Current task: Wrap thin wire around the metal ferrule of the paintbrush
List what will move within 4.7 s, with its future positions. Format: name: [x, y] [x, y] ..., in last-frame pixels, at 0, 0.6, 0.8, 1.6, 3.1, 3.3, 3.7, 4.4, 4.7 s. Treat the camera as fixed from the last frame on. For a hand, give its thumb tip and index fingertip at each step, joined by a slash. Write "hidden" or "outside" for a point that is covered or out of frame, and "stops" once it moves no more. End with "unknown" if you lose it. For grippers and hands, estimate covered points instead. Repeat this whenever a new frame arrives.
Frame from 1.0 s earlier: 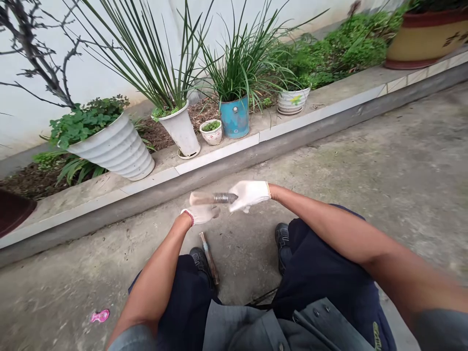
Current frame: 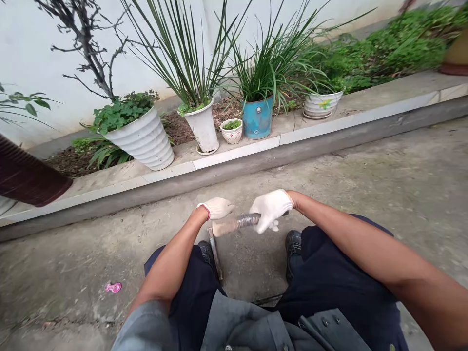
paintbrush with metal ferrule: [246, 221] [240, 177] [244, 198] [243, 178] [250, 221] [241, 191] [244, 197] [240, 186] [248, 234]
left hand: [231, 209]/[229, 206] [235, 215]/[233, 213] [231, 212]/[229, 211] [237, 213]/[232, 220] unknown
right hand: [261, 235]/[262, 230] [243, 189]/[248, 189] [252, 214]/[256, 211] [245, 193]/[249, 192] [267, 224]/[266, 219] [253, 200]/[256, 197] [251, 216]/[251, 213] [245, 199]/[252, 197] [267, 240]/[270, 234]

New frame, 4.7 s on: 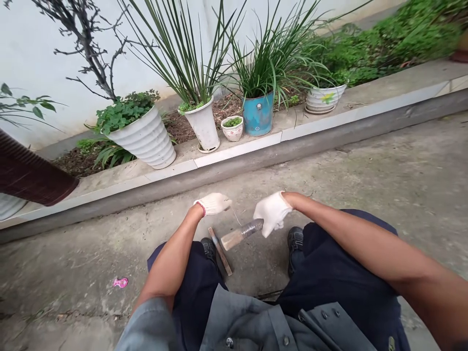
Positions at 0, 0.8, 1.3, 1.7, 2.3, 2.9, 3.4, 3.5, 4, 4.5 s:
paintbrush with metal ferrule: [248, 230] [245, 216] [238, 188] [241, 200] [240, 193] [242, 194] [243, 196] [247, 223] [243, 191] [249, 227]
right hand: [267, 236]/[269, 230] [261, 229]/[262, 224] [250, 200]/[255, 196] [253, 217]/[256, 214] [249, 204]/[255, 201] unknown

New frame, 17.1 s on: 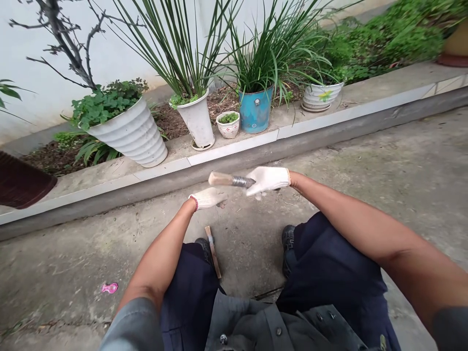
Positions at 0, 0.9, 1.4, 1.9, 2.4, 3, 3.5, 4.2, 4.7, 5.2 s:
paintbrush with metal ferrule: [240, 181] [238, 182] [243, 204] [235, 192] [246, 215] [236, 182] [250, 208] [242, 194] [237, 184] [237, 182]
thin wire: hidden hidden hidden hidden hidden hidden hidden [237, 212] [236, 194] [240, 211]
right hand: [247, 197]/[249, 194] [245, 198]/[246, 195] [261, 208]/[260, 204] [245, 204]/[251, 201] [263, 217]/[260, 215] [243, 196]/[249, 195] [267, 210]/[266, 207] unknown

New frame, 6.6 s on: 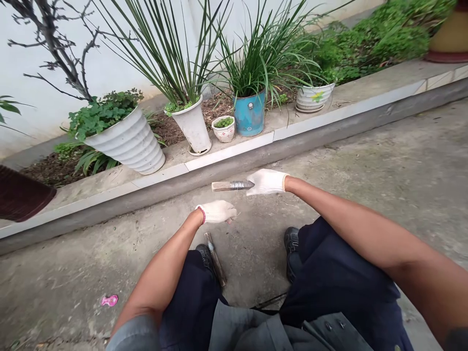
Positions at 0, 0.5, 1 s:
paintbrush with metal ferrule: [237, 185] [250, 219] [241, 187]
right hand: [248, 194]/[255, 191] [265, 222]/[264, 216] [251, 202]/[255, 199]

